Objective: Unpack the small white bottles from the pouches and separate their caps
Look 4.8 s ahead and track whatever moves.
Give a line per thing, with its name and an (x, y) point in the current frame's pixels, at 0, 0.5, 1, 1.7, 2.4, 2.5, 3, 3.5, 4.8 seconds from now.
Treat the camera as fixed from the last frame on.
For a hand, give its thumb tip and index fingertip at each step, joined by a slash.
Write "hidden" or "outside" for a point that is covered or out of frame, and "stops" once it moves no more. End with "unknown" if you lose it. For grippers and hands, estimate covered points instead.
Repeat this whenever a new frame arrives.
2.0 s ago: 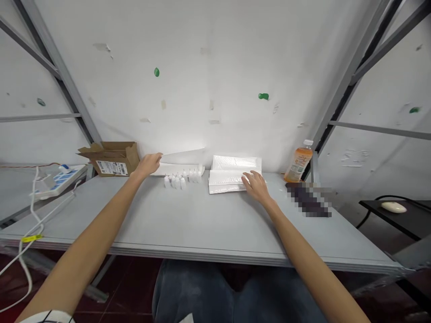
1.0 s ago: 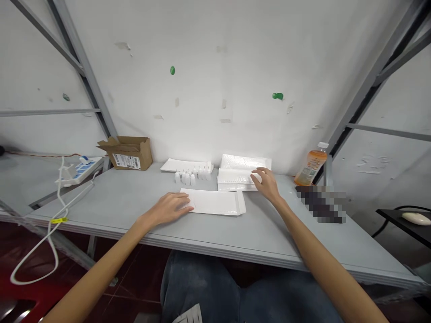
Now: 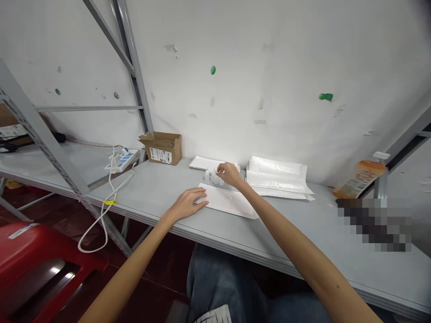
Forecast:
pair of small white bottles: (218, 179) (229, 179) (285, 198) (288, 207) (284, 204) (284, 206) (270, 200) (292, 212) (266, 199)
left hand: (208, 202)/(207, 197) (212, 196)/(210, 193) (256, 219)/(257, 204) (263, 206)/(260, 195) (263, 207)/(260, 193) (263, 206)/(260, 193) (265, 208)/(262, 194) stops
right hand: (219, 173)/(217, 174) (229, 173)/(235, 174) (292, 192)/(292, 192) (292, 201)/(293, 201) (285, 193)/(286, 196) (280, 198)/(281, 199) (271, 199)/(266, 198) (284, 206)/(288, 206) (266, 200)/(263, 200)

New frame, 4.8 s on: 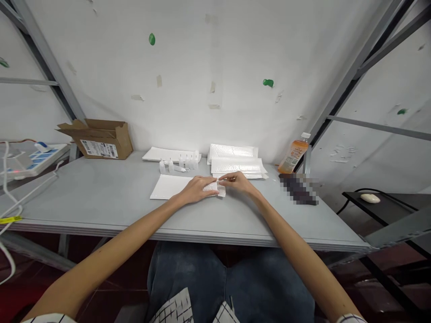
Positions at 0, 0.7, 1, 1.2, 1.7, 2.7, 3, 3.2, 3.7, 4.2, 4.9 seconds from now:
white padded pouch: (186, 188) (188, 189) (190, 188) (185, 192) (239, 161) (236, 157) stops
white padded pouch: (171, 155) (171, 155) (171, 155) (171, 155) (171, 155) (171, 155) (175, 155) (178, 155) (168, 117) (171, 194) (174, 191)
pair of small white bottles: (192, 165) (192, 165) (192, 165) (192, 165) (192, 165) (192, 165) (192, 165) (192, 165) (192, 165) (191, 165) (233, 173)
left hand: (219, 193)/(219, 181) (220, 191)/(219, 177) (212, 179)/(213, 177) (215, 184)/(216, 184) (213, 182)/(213, 172) (150, 155)/(155, 146) unknown
right hand: (219, 184)/(219, 185) (221, 180)/(223, 187) (215, 187)/(222, 193) (213, 185)/(219, 188) (259, 156)/(265, 159) (253, 153)/(251, 153) (243, 156)/(242, 157) (246, 156)/(245, 159) (211, 159)/(213, 158) (189, 158)/(188, 158) (236, 166)/(238, 163)

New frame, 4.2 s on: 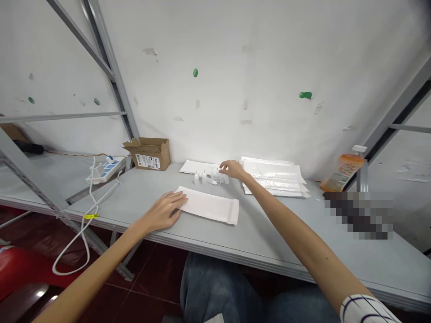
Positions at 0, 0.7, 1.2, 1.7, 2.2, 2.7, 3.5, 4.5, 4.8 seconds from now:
white padded pouch: (206, 205) (214, 203) (233, 204) (231, 204) stops
pair of small white bottles: (223, 178) (270, 189) (272, 195) (267, 204) (277, 195) (278, 198) (268, 198) (264, 204) (260, 205)
left hand: (182, 209)/(190, 201) (241, 221)/(244, 206) (263, 217)/(259, 196) (263, 217)/(257, 195) (259, 219)/(253, 198) (253, 217)/(251, 199) (255, 216)/(256, 201) stops
right hand: (221, 171)/(220, 170) (273, 181)/(274, 177) (277, 189)/(277, 187) (266, 204)/(264, 203) (280, 193)/(283, 193) (291, 191)/(287, 193) (273, 201)/(271, 200) (270, 205)/(270, 207) (261, 208)/(258, 209)

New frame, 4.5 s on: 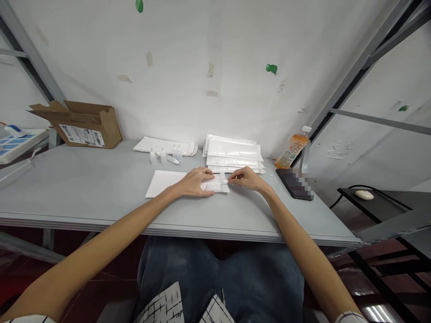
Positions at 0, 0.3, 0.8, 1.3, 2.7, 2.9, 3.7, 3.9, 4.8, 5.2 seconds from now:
white padded pouch: (186, 184) (185, 184) (187, 183) (186, 184) (232, 156) (236, 134) (233, 142) stops
left hand: (214, 194)/(217, 180) (214, 193)/(218, 180) (215, 193)/(218, 180) (216, 193)/(219, 179) (212, 169)/(219, 152) (225, 147)/(228, 133) (232, 150)/(227, 137) (232, 153)/(229, 141) (143, 139)/(148, 137) unknown
right hand: (230, 182)/(229, 184) (221, 185)/(218, 186) (224, 180)/(223, 180) (223, 181)/(217, 175) (264, 146)/(260, 153) (264, 146)/(256, 156) (254, 152)/(249, 163) (252, 153)/(248, 163) (240, 162)/(240, 170) (240, 163)/(240, 171)

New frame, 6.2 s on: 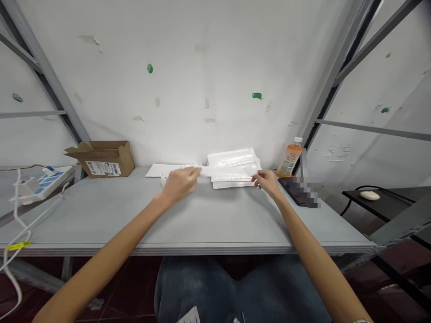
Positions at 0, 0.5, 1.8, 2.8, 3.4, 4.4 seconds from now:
white padded pouch: (226, 172) hidden (188, 203) (184, 199) (189, 201) (192, 200)
pair of small white bottles: (183, 175) (183, 175) (233, 187) (240, 190) (239, 195) (233, 194)
right hand: (249, 172)/(250, 179) (233, 168)/(235, 174) (235, 178)/(238, 178) (245, 185)/(245, 185) (239, 180)/(239, 183) (232, 188)/(232, 188)

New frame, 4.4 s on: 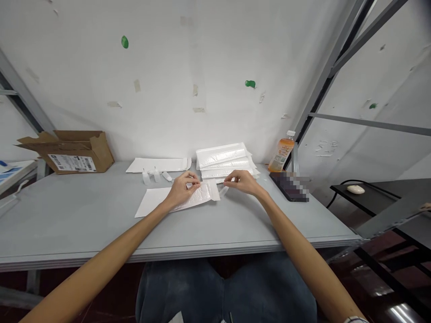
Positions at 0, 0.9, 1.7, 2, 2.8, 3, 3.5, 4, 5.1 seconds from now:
right hand: (223, 185)/(222, 184) (219, 195)/(222, 197) (212, 194)/(208, 193) (211, 197)/(207, 194) (211, 192)/(210, 188) (211, 196)/(210, 191) (211, 197)/(211, 198) (210, 193)/(206, 193) (213, 190)/(212, 190)

